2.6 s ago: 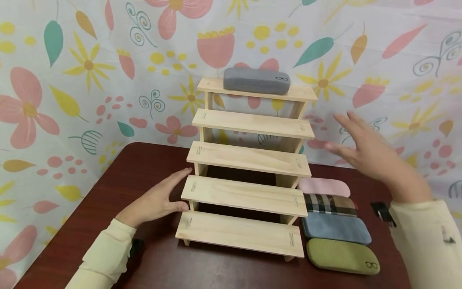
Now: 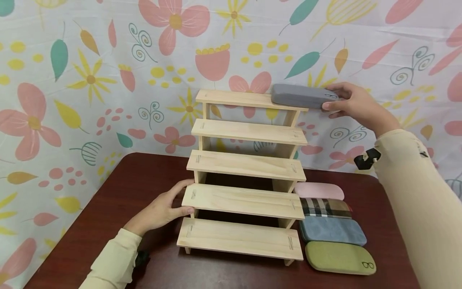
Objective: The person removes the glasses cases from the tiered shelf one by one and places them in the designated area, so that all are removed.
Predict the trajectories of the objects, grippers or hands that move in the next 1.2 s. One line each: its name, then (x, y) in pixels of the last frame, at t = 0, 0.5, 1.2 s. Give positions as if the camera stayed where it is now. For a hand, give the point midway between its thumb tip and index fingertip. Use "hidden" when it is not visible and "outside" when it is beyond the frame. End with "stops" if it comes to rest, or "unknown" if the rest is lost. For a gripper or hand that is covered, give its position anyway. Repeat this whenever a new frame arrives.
gray glasses case: (305, 97) (326, 102) (330, 152)
right hand: (330, 98) (352, 106) (355, 151)

